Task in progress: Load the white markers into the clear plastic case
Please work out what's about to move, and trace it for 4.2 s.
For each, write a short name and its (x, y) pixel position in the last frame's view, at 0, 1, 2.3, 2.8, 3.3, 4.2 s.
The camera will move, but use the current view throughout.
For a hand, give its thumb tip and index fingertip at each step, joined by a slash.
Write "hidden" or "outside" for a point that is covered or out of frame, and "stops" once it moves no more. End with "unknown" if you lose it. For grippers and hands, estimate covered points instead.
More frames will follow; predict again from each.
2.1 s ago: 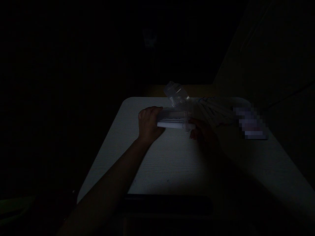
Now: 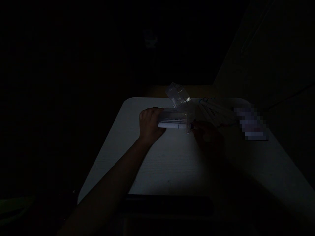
white marker: hidden hidden hidden (212, 113) (212, 114) (196, 118)
right hand: (194, 129)/(189, 126) (199, 127)/(192, 118) unknown

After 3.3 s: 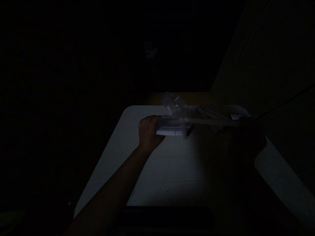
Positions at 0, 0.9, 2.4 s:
white marker: (209, 121) (194, 125) (175, 125)
right hand: (243, 121)/(234, 116) (212, 127)/(213, 122) (199, 131)/(192, 125)

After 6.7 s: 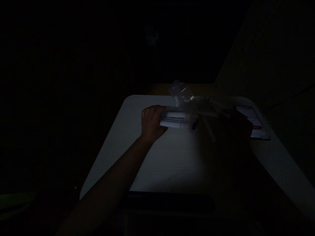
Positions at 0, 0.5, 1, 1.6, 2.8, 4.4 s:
white marker: hidden hidden (220, 116) (194, 118) (188, 118) (175, 117)

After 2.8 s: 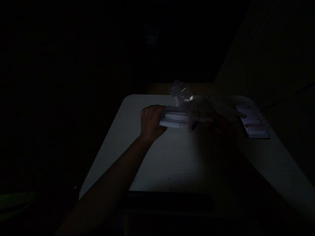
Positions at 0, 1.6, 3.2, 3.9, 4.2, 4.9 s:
white marker: (187, 117) (175, 116) (175, 116) (175, 116) hidden hidden
white marker: hidden hidden (222, 113) (219, 113) (211, 117) (195, 119)
right hand: (206, 122)/(202, 115) (205, 123)/(201, 119) (254, 106)/(256, 100) (249, 110)/(257, 109) (233, 115)/(233, 112) (213, 121)/(211, 116)

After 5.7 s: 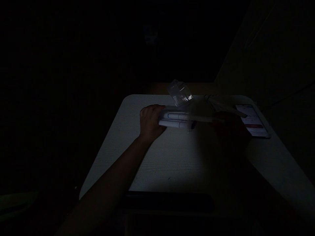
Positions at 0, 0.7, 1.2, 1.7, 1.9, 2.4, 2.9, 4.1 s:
white marker: (195, 118) (189, 119) (188, 118) (188, 118) (188, 118) (187, 118) (186, 118) (177, 117)
right hand: (214, 121)/(211, 116) (212, 121)/(205, 117) (210, 123)/(207, 119) (210, 123)/(205, 120) (209, 123)/(204, 119) (208, 124)/(204, 119) (209, 123)/(203, 119) (202, 128)/(194, 118)

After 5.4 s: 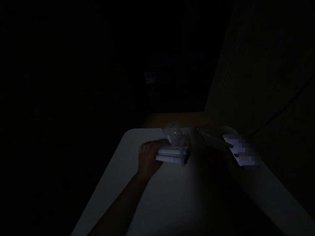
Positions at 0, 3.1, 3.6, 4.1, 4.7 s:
white marker with pink band: hidden (207, 142) (206, 149) (205, 156) (187, 155)

